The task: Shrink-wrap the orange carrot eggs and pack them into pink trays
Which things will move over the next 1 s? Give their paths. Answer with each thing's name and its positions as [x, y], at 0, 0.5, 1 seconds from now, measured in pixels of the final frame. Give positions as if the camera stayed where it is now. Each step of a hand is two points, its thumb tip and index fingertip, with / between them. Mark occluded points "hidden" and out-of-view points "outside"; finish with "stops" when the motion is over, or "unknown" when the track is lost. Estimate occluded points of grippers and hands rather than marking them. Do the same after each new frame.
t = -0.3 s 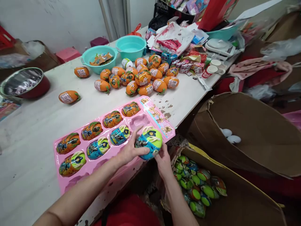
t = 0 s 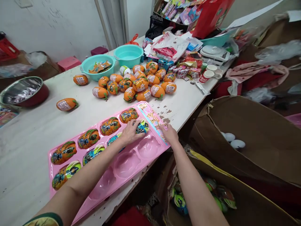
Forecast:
left hand: [144, 132]/[142, 120] [142, 134]/[141, 125] [155, 134]/[154, 119]
right hand: [159, 124]/[164, 125] [158, 124]/[165, 131] [159, 132]/[168, 140]

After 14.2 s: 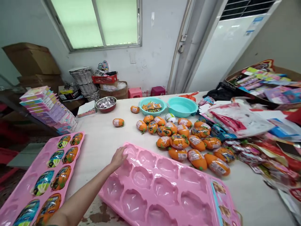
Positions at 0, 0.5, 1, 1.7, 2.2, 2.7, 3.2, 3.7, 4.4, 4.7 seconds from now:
empty pink tray: [165, 191] [157, 171] [157, 171] [157, 171] [157, 171] [157, 171] [157, 171] [147, 183] [122, 152] [126, 154]
orange carrot egg: [118, 122] [120, 120] [143, 135] [147, 138] [180, 148] [193, 197] outside outside [203, 193] [198, 177]
orange carrot egg: [135, 109] [135, 109] [135, 109] [135, 113] [132, 129] [163, 163] [154, 150] [127, 159] [189, 180] [191, 183]
left hand: [127, 153]/[128, 146] [119, 125]/[117, 117] [140, 138]/[143, 130] [140, 108]/[135, 110] [134, 127]/[132, 123] [161, 162]/[162, 156] [153, 150]/[152, 143] [129, 154]/[128, 150] [183, 181]/[180, 164] [144, 177]/[151, 166]

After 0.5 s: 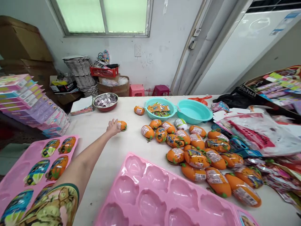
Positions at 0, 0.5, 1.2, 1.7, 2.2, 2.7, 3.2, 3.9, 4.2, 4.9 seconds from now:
empty pink tray: [167, 200] [167, 200] [167, 200] [167, 200] [167, 200] [167, 200] [155, 215] [125, 177] [131, 179] [130, 187]
orange carrot egg: [121, 126] [152, 149] [154, 151] [207, 178] outside outside outside outside [221, 211] [199, 203]
orange carrot egg: [139, 110] [139, 110] [138, 116] [138, 139] [192, 208] [176, 185] [134, 192] outside outside outside
left hand: [119, 132]/[117, 121] [146, 152]/[149, 140] [144, 112]/[138, 112] [139, 137]/[136, 132] [183, 200]/[180, 185] [168, 176]/[165, 164] [134, 178]/[131, 168] outside/[200, 195] [150, 205]/[159, 188] outside/[164, 223]

